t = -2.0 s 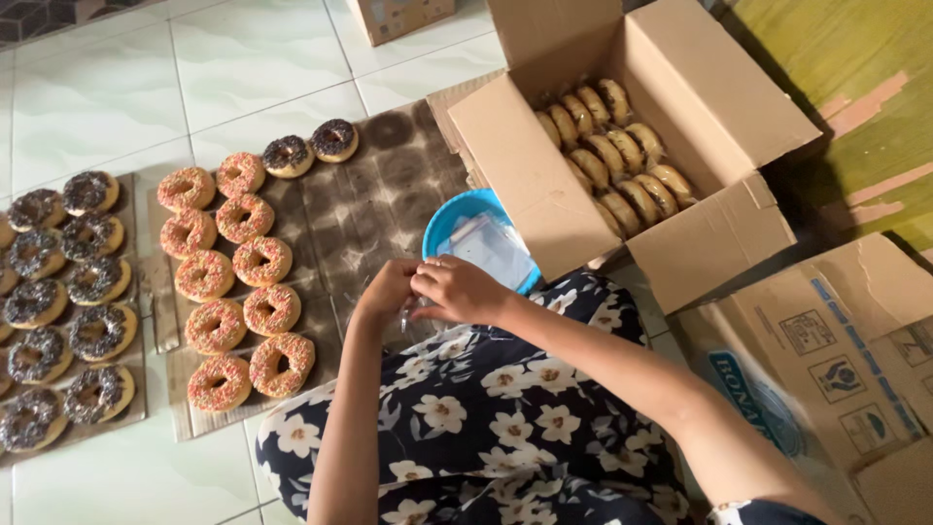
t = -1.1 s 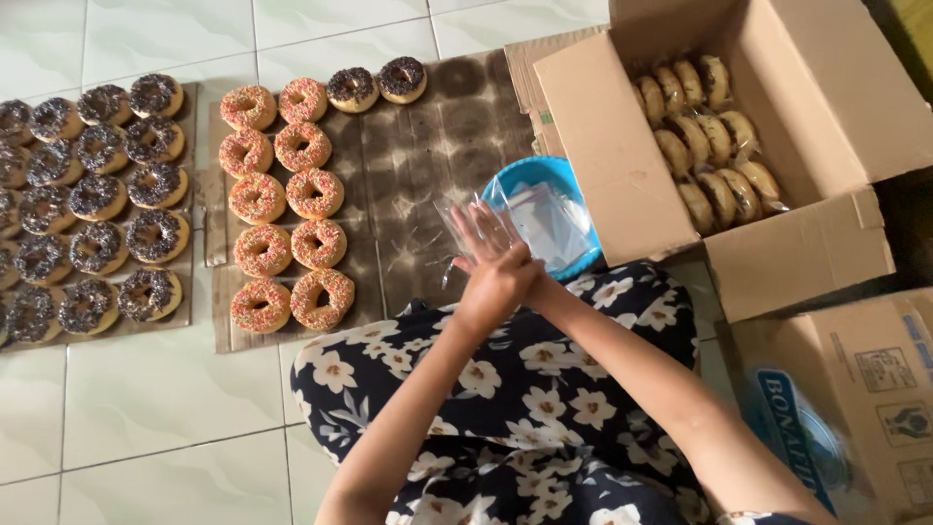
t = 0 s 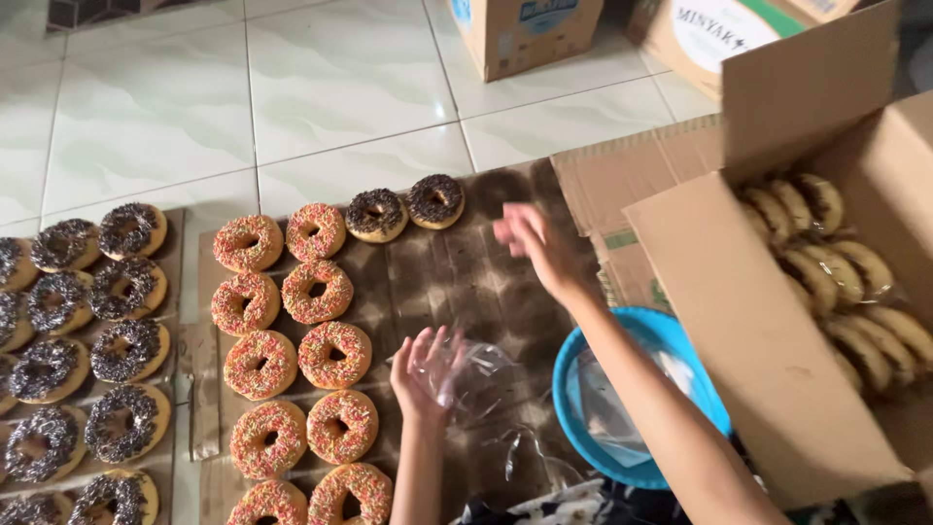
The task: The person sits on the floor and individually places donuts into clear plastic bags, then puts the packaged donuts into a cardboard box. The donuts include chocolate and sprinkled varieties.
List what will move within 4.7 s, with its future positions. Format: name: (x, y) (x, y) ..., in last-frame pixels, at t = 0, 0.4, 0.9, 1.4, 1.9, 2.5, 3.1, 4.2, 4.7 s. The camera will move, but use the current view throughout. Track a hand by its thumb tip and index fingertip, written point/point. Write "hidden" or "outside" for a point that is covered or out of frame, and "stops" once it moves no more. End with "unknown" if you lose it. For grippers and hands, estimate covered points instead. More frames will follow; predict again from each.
chocolate sprinkle donut: (436, 201) (437, 217) (444, 230) (554, 336) (633, 504) outside outside outside (598, 521)
clear plastic bag: (465, 373) (456, 372) (457, 362) (456, 358) (540, 416) outside (606, 498) outside (595, 521)
left hand: (406, 345)/(429, 333) (407, 335)/(432, 325) (406, 331)/(431, 323) (398, 354)/(427, 337) (498, 438)/(482, 377) (600, 522)/(550, 456) (606, 500)/(600, 477) (514, 504)/(585, 464) (519, 487)/(580, 457)
right hand: (523, 223)/(509, 216) (455, 213)/(482, 183) (433, 255)/(480, 204) (596, 338)/(573, 314) (611, 506)/(684, 408) outside outside/(707, 499) outside outside

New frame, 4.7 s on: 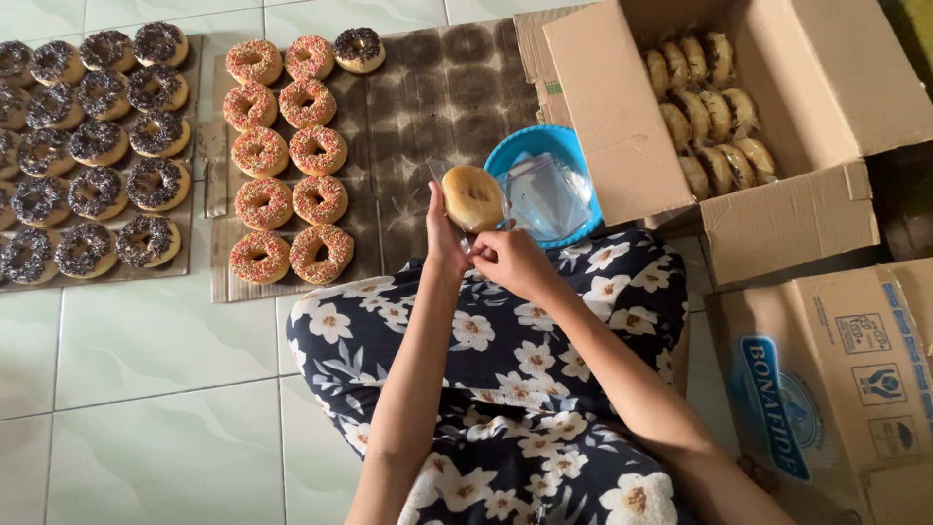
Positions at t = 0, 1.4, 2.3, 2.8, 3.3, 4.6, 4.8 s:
chocolate sprinkle donut: (472, 198) (501, 240) (492, 226) (482, 218) (497, 220) (705, 34) outside
clear plastic bag: (472, 203) (501, 232) (492, 220) (482, 215) (497, 214) (702, 34) outside
left hand: (427, 183)/(474, 180) (461, 211)/(472, 217) (443, 190)/(443, 193) (433, 197)/(435, 201) (443, 189)/(470, 180) (525, 227)/(516, 190) (525, 221)/(522, 195)
right hand: (474, 262)/(477, 255) (526, 192)/(533, 192) (531, 206)/(519, 191) (518, 192)/(514, 191) (518, 171)/(513, 174) (689, 49)/(718, 38) (661, 22)/(689, 10)

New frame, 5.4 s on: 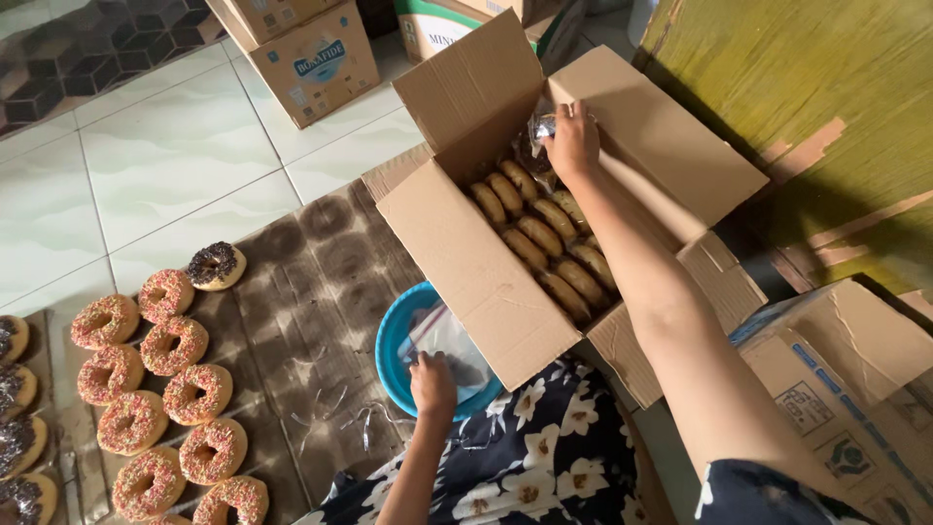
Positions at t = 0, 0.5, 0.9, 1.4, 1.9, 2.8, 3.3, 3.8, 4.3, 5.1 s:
chocolate sprinkle donut: (545, 136) (546, 159) (548, 132) (550, 137) (557, 147) stops
clear plastic bag: (544, 133) (546, 159) (547, 129) (550, 137) (557, 147) stops
clear plastic bag: (432, 341) (435, 364) (414, 342) (413, 358) (381, 437) (396, 464) (384, 484) (380, 473) (359, 487) (286, 449)
left hand: (441, 361)/(438, 356) (440, 390)/(442, 392) (415, 363)/(419, 360) (410, 362)/(410, 359) (387, 471)/(380, 431) (363, 435)/(374, 422) (371, 439)/(378, 435) (452, 512)/(456, 496) (307, 488)/(320, 434) (225, 429)/(247, 406)
right hand: (544, 140)/(560, 111) (545, 162)/(563, 173) (542, 143)/(570, 140) (550, 151)/(576, 147) (397, 395)/(383, 400) (410, 433)/(402, 424) outside/(383, 500) (383, 513)/(355, 460) outside/(316, 506) (319, 336)/(316, 285)

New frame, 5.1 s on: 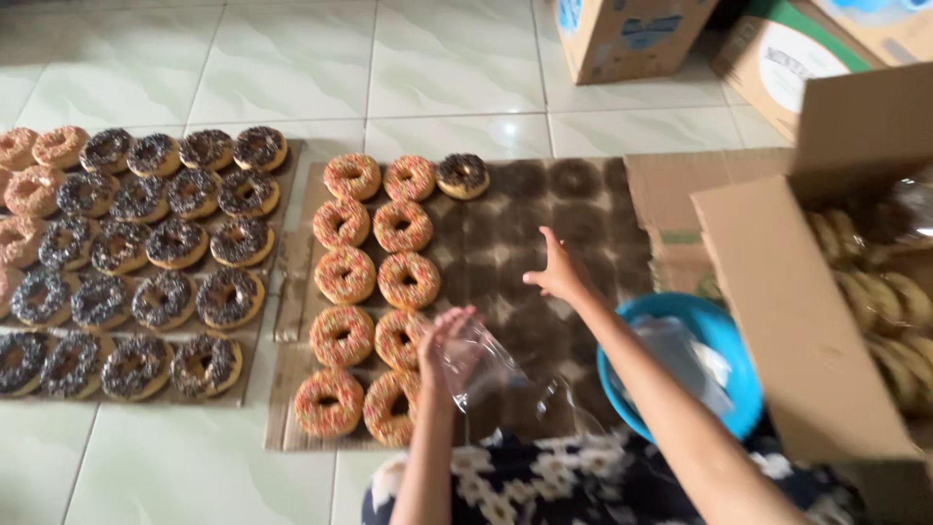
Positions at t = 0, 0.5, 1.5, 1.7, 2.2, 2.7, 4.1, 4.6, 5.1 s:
chocolate sprinkle donut: (462, 176) (457, 169) (643, 454) (660, 484) (634, 474) (584, 427) (614, 447) (565, 426) (647, 490)
clear plastic bag: (478, 365) (479, 356) (505, 363) (555, 379) (568, 404) (560, 391) (592, 421) (549, 397) (610, 437)
left hand: (439, 318)/(458, 308) (442, 312)/(465, 304) (446, 362)/(462, 341) (523, 381)/(489, 338) (560, 400)/(556, 366) (566, 406)/(569, 382) (534, 394)/(590, 378) (492, 389)/(537, 364) (571, 389)/(575, 398)
right hand: (531, 279)/(546, 232) (453, 194)/(485, 143) (608, 435)/(662, 343) (600, 440)/(683, 370) (601, 477)/(675, 406) (643, 442)/(659, 400) (593, 510)/(602, 505) (645, 469)/(678, 487) (649, 427)/(654, 430)

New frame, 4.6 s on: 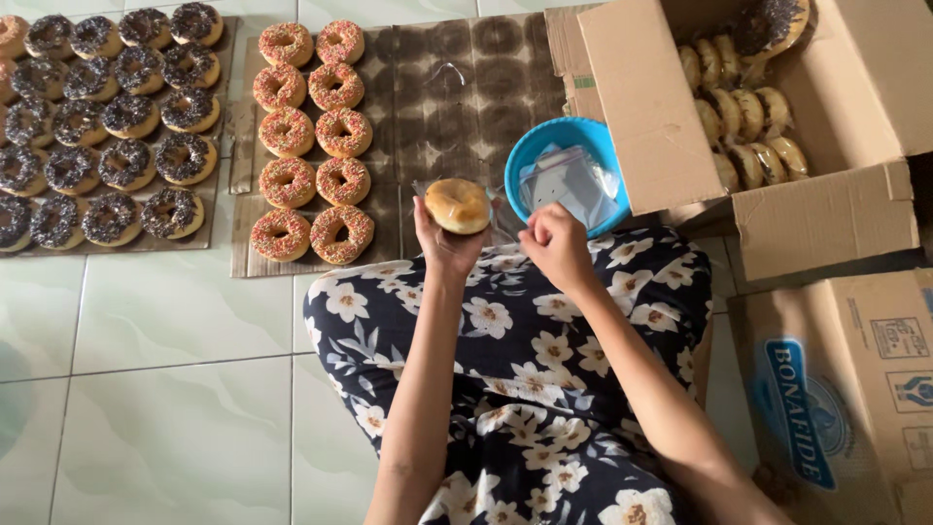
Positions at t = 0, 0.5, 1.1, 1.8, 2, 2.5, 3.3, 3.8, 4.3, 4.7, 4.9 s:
chocolate sprinkle donut: (458, 206) (515, 240) (511, 229) (516, 223) (516, 220) (540, 217) (534, 200) (758, 14) (730, 21) (739, 30) (739, 30)
clear plastic bag: (461, 209) (509, 233) (511, 221) (516, 217) (517, 215) (535, 214) (529, 202) (751, 16) (727, 21) (739, 30) (739, 30)
left hand: (411, 200)/(451, 184) (483, 206)/(492, 220) (466, 193)/(470, 198) (465, 188)/(463, 193) (471, 191)/(470, 192) (482, 202)/(472, 181) (495, 191)/(512, 190) (492, 193)/(510, 203) (480, 185)/(500, 194) (454, 188)/(468, 192) (433, 201)/(444, 203)
right hand: (520, 232)/(542, 240) (527, 206)/(531, 208) (547, 204)/(547, 197) (553, 204)/(540, 195) (556, 200)/(544, 193) (571, 175)/(567, 180) (534, 227)/(532, 221) (748, 17)/outside (732, 13)/outside (494, 221)/(494, 189) (480, 253)/(480, 248)

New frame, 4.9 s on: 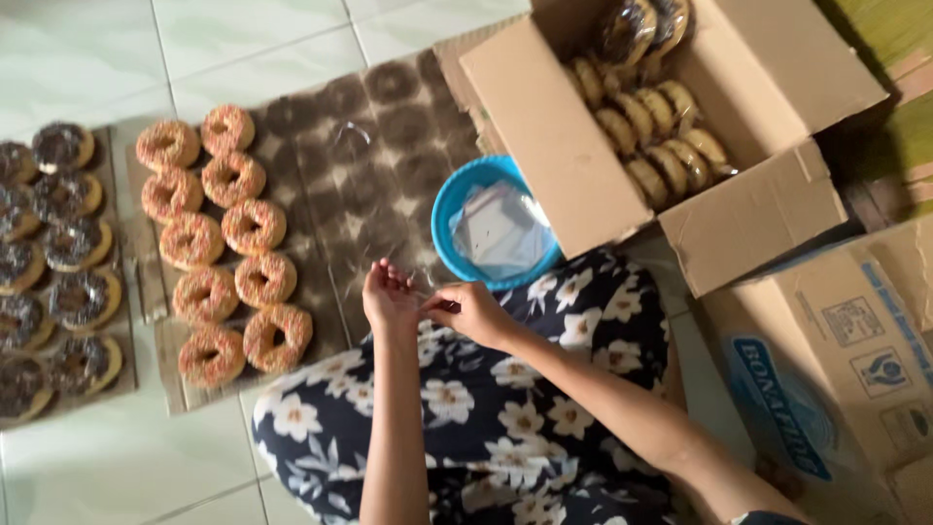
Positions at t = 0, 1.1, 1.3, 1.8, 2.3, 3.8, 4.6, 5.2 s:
clear plastic bag: hidden (487, 215) (486, 212) (446, 245) (431, 280) (471, 331) (469, 316) (460, 307)
spare clear plastic bag: hidden hidden hidden (511, 232) (491, 228) (501, 241) stops
left hand: (373, 264)/(384, 263) (497, 233)/(499, 227) (494, 224)/(494, 221) (429, 266)/(442, 249) (420, 270)/(413, 281) (428, 284)/(429, 278) (461, 274)/(489, 259) (371, 290)/(413, 248)
right hand: (426, 317)/(426, 310) (440, 328)/(444, 327) (441, 315)/(442, 314) (506, 233)/(488, 244) (501, 237)/(495, 235) (486, 257)/(498, 278) (508, 290)/(424, 316) (421, 361)/(398, 291)

